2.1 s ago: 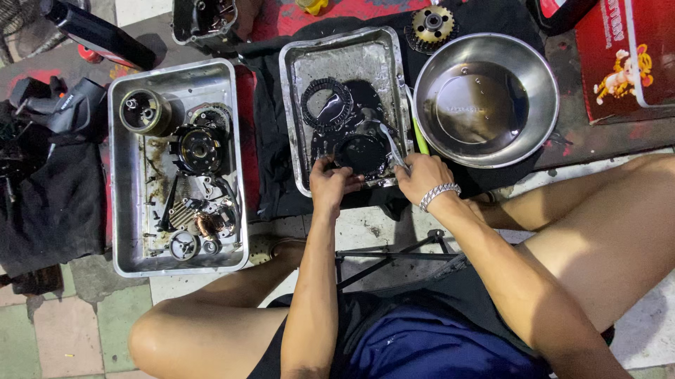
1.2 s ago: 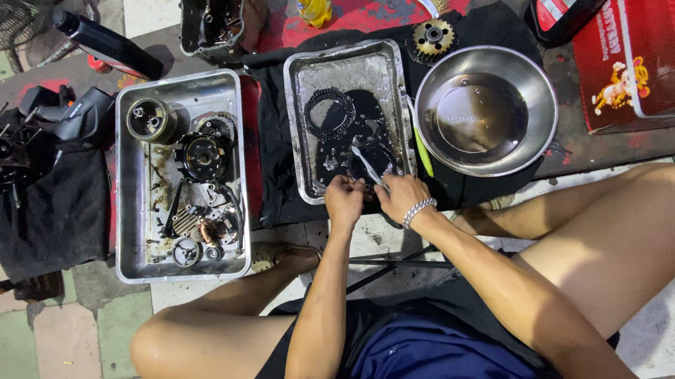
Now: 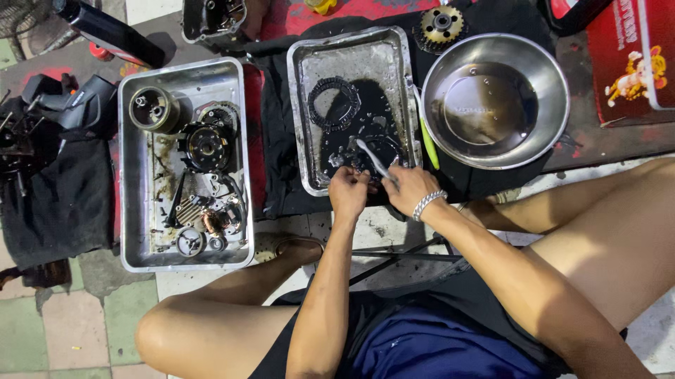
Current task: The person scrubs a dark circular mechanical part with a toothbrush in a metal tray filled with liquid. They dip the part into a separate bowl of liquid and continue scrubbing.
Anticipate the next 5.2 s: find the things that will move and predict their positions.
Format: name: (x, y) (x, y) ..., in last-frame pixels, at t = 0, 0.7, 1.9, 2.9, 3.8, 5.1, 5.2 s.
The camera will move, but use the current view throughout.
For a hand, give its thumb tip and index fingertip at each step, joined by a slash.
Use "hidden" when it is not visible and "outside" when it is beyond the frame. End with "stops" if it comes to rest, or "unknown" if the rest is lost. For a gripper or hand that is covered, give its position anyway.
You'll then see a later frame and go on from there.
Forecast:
gray toothbrush: (378, 163) (379, 159) (377, 167) (379, 160) (380, 159) (398, 153) (385, 155)
right hand: (387, 178)/(393, 176) (388, 177)/(395, 177) (389, 181)/(396, 185) (390, 174)/(396, 173) (391, 174)/(396, 171) (396, 168)/(404, 169) (395, 174)/(399, 172)

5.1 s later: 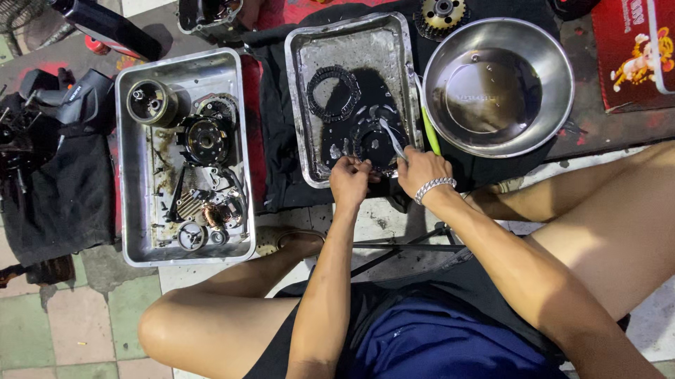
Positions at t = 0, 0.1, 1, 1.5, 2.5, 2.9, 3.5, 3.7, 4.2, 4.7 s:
gray toothbrush: (398, 146) (385, 149) (372, 157) (386, 146) (384, 146) (377, 151) (375, 152) (380, 147) (387, 146) (388, 147)
black clutch plate ring: (381, 145) (377, 149) (369, 145) (365, 144) (372, 147) stops
left hand: (366, 161)/(361, 166) (367, 160)/(362, 165) (364, 160)/(346, 151) (358, 156)/(353, 157) (360, 157)/(355, 162) stops
right hand: (396, 162)/(404, 162) (395, 167)/(399, 165) (381, 171)/(391, 171) (390, 160)/(400, 161) (390, 162)/(395, 161) (388, 165)/(392, 163) (385, 164)/(390, 159) (387, 162)/(396, 161) stops

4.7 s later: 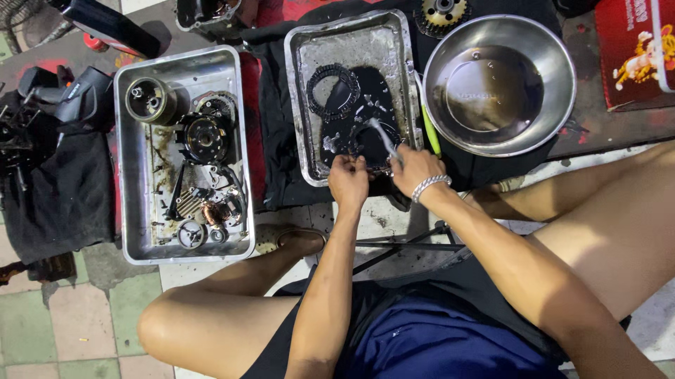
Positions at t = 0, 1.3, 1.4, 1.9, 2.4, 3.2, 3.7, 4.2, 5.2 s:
gray toothbrush: (389, 146) (384, 144) (379, 151) (388, 142) (389, 145) (370, 155) (372, 147) (382, 150) (411, 137)
black clutch plate ring: (374, 144) (377, 143) (376, 148) (372, 148) (368, 147) (370, 145) (372, 146) (372, 148) (362, 154)
left hand: (361, 157)/(355, 162) (363, 157)/(355, 163) (363, 158)/(355, 163) (358, 154)/(355, 156) (355, 153)/(359, 166) (358, 156)/(360, 168) (360, 158)/(358, 170) (358, 157)/(358, 168) (342, 155)/(338, 144)
right hand: (392, 162)/(398, 161) (388, 163)/(394, 159) (387, 165)/(392, 163) (391, 155)/(400, 155) (392, 158)/(399, 158) (379, 171)/(385, 168) (380, 166)/(385, 164) (387, 161)/(393, 156) (411, 151)/(421, 154)

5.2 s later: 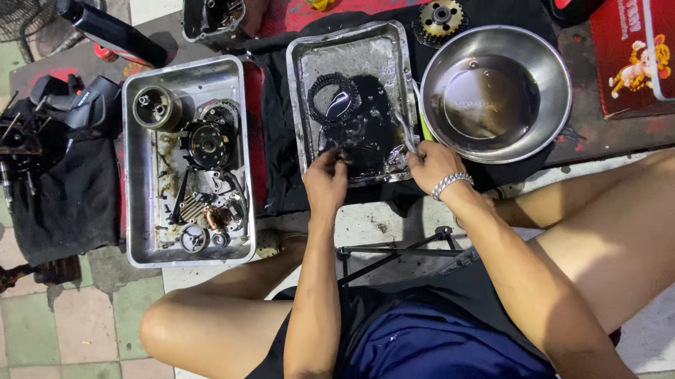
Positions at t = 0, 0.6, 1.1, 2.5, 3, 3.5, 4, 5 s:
gray toothbrush: (409, 140) (378, 155) (370, 162) (371, 163) (372, 163) (386, 153) (393, 152) (380, 159)
left hand: (341, 157)/(337, 146) (348, 164)/(342, 162) (349, 163)/(346, 162) (351, 164)/(345, 160) (352, 164)/(346, 161) (350, 163)/(346, 162) (351, 162)/(347, 160) (356, 166)/(339, 155)
right hand: (409, 154)/(419, 157) (383, 168)/(390, 170) (379, 175)/(386, 178) (383, 176)/(387, 178) (381, 174)/(386, 177) (389, 171)/(393, 167) (395, 167)/(401, 163) (385, 170)/(392, 171)

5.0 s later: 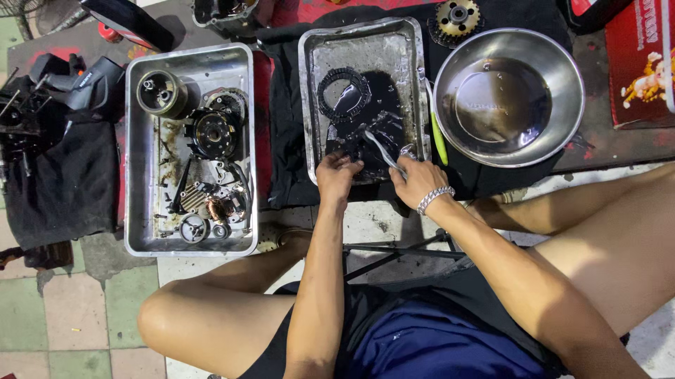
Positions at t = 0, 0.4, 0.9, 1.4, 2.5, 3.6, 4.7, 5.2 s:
gray toothbrush: (386, 156) (390, 150) (392, 150) (384, 161) (387, 163) (386, 158) (385, 160) (380, 174)
black clutch plate ring: (370, 154) (373, 153) (377, 154) (377, 160) (379, 160) (381, 159) stops
left hand: (360, 162)/(344, 151) (362, 165)/(352, 155) (359, 167)/(350, 152) (363, 169)/(354, 153) (365, 170)/(355, 155) (365, 171)/(354, 157) (366, 172)/(357, 158) (364, 169)/(351, 153)
right hand: (391, 168)/(398, 169) (394, 163)/(403, 163) (394, 166)/(400, 166) (397, 172)/(400, 165) (398, 176)/(405, 176) (393, 175)/(400, 173) (395, 178)/(401, 178) (391, 185)/(394, 182)

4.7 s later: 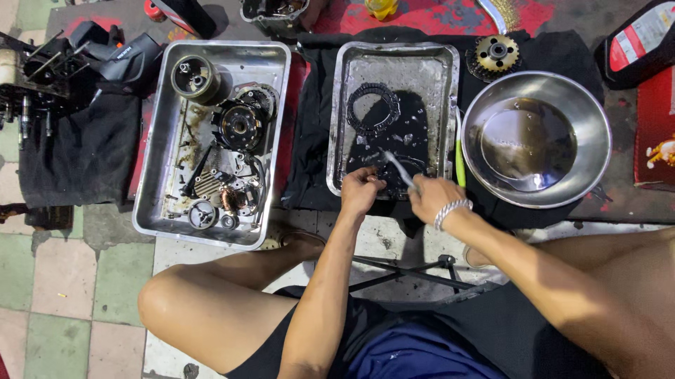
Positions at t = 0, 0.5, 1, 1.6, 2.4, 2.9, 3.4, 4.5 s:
gray toothbrush: (405, 176) (399, 189) (404, 179) (393, 180) (399, 176) stops

